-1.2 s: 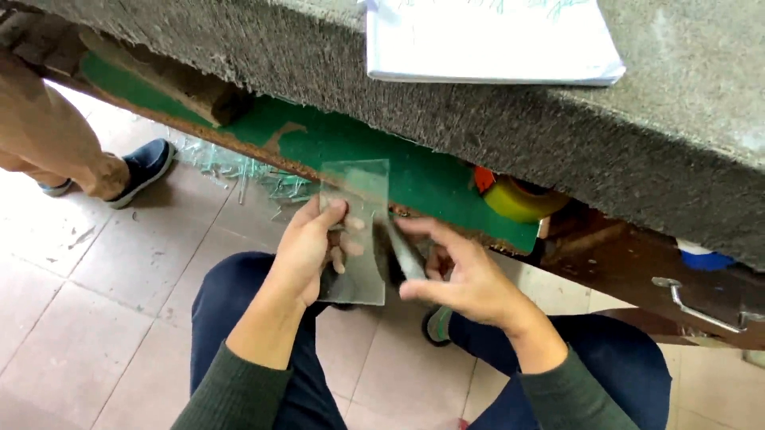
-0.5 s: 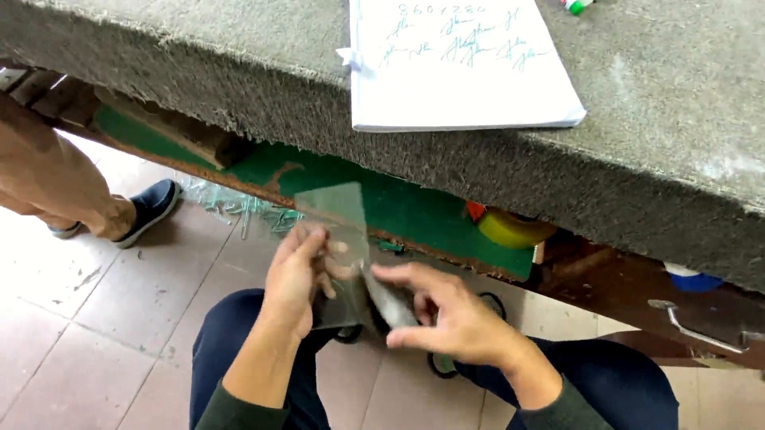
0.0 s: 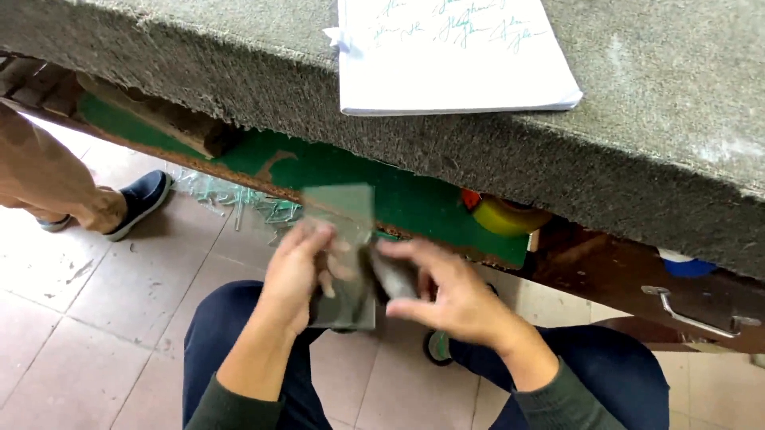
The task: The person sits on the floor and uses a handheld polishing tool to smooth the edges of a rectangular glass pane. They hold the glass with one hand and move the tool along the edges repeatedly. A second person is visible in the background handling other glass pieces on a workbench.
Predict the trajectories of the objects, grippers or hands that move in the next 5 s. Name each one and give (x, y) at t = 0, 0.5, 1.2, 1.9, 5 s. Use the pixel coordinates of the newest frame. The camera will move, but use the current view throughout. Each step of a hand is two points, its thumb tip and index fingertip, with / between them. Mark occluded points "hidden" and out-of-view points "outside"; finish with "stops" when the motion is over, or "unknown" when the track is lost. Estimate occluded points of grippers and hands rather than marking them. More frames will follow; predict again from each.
rectangular glass pane: (341, 256) (351, 267) (368, 283) (347, 251) outside
dark gray handheld polishing tool: (391, 272) (393, 251) (421, 223) (393, 279) (472, 364)
left hand: (327, 229)/(333, 234) (341, 236)/(346, 241) (364, 246)/(367, 251) (334, 226)/(337, 233) outside
right hand: (389, 309)/(381, 245) (392, 295)/(393, 229) (421, 262)/(431, 208) (398, 315)/(394, 249) (515, 363)/(484, 352)

